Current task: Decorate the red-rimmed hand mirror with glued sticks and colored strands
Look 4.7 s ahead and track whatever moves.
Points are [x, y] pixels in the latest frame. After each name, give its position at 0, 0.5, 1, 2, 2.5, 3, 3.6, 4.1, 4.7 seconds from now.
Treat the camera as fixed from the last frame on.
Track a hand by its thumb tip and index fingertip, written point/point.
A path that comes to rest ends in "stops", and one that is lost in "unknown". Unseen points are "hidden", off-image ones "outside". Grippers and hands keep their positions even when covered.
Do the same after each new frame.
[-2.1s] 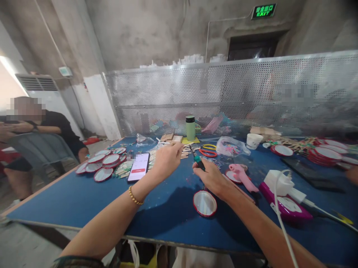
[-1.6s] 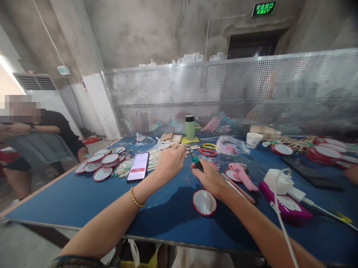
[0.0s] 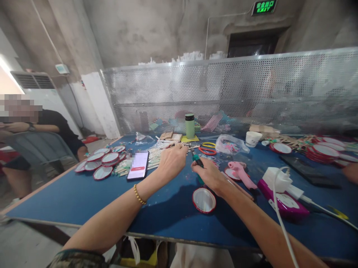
green-handled cutting pliers: [196, 158] [198, 160] [192, 158] [191, 164] [206, 148] [206, 151] [206, 151] [204, 153] [193, 159]
thin wooden stick piece: [190, 147] [191, 146] [190, 140] hidden hidden hidden hidden [187, 150] [183, 139]
left hand: [183, 151]/[184, 153] [183, 148]/[186, 148] [179, 141]/[184, 143] [185, 148]/[184, 151] unknown
right hand: [194, 167]/[193, 169] [194, 163]/[194, 156] [187, 159]/[187, 156] [189, 164]/[186, 160] [200, 151]/[201, 146] [200, 153]/[202, 148] [200, 154]/[200, 148] [198, 156]/[199, 150] [189, 165]/[188, 159]

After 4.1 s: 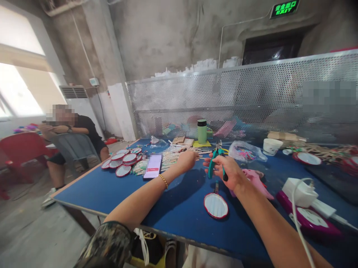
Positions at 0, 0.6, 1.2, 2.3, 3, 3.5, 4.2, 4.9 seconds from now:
green-handled cutting pliers: [216, 158] [205, 164] [205, 165] [204, 165] [204, 166] [203, 165] stops
thin wooden stick piece: [199, 155] [195, 144] [199, 147] [200, 148] stops
left hand: [195, 157]/[197, 159] [191, 146]/[194, 148] [195, 149]/[198, 150] [197, 149]/[200, 150] [196, 149]/[199, 151] [195, 149]/[197, 152] stops
right hand: [211, 161]/[211, 155] [201, 169]/[200, 163] [201, 170]/[199, 166] [199, 171]/[199, 168] [200, 170]/[200, 166] stops

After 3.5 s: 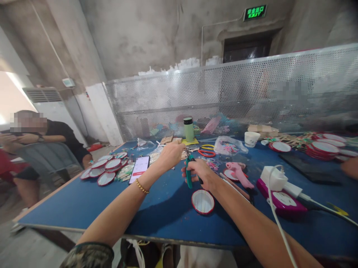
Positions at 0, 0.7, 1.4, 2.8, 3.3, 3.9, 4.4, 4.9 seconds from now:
left hand: [181, 148]/[184, 151] [181, 149]/[182, 152] [181, 148]/[183, 153] [189, 153]/[190, 154] [188, 149]/[189, 151] [187, 144]/[188, 147] [189, 144]/[190, 148] [183, 143]/[184, 145]

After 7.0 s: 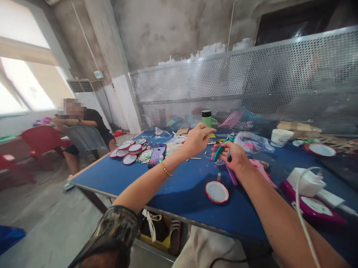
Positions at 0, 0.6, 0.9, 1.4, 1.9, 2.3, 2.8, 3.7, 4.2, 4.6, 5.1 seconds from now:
green-handled cutting pliers: [223, 148] [228, 145] [232, 143] [220, 136] [210, 147] hidden hidden [210, 153] stops
thin wooden stick piece: hidden hidden hidden hidden hidden [208, 145] [214, 154] [212, 156] [211, 157] stops
left hand: [208, 135]/[215, 133] [195, 136]/[197, 136] [201, 146]/[203, 148] [209, 154]/[207, 149] [202, 155]/[205, 155] [205, 150]/[207, 151] [211, 158]/[210, 157] [150, 173]/[156, 165] [152, 174]/[160, 166] [147, 169]/[152, 166] [146, 168]/[150, 166]
right hand: [220, 146]/[221, 143] [224, 142]/[223, 140] [234, 135]/[228, 139] [215, 138]/[213, 142] [207, 151]/[212, 149] [209, 142]/[207, 145] [215, 160]/[211, 162] [215, 155]/[213, 159] [213, 157]/[212, 160] stops

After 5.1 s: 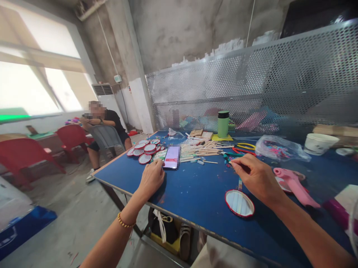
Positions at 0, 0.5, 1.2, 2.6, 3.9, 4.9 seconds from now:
pink hot glue gun: [294, 185] [294, 185] [294, 185] [294, 185] [273, 154] [267, 165]
red-rimmed hand mirror: [239, 203] [239, 203] [239, 203] [231, 198] stops
thin wooden stick piece: [230, 162] [225, 164] [235, 162] [226, 160] [231, 169] [226, 157]
left hand: [160, 168]/[164, 166] [207, 178]/[207, 172] [230, 162]/[232, 165] [220, 160]/[222, 164] [224, 169]/[227, 173] [220, 158]/[221, 162]
right hand: [233, 162]/[231, 166] [228, 164]/[224, 166] [237, 163]/[234, 167] [223, 201]/[229, 185] [281, 165]/[280, 165] [252, 170]/[258, 186]

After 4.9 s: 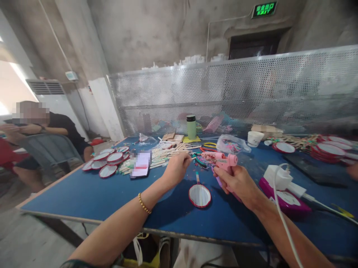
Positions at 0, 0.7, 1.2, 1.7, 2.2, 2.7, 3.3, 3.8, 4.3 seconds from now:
pink hot glue gun: [222, 161] [218, 164] [218, 164] [218, 165] [218, 164] [219, 164] [220, 164] [231, 154] [229, 166]
right hand: [212, 166]/[218, 179] [209, 171]/[215, 182] [207, 172]/[215, 181] [207, 172]/[216, 182] [207, 172]/[217, 182] [207, 173]/[218, 183] [210, 171]/[219, 183] [233, 164]/[234, 166] [229, 168]/[233, 169]

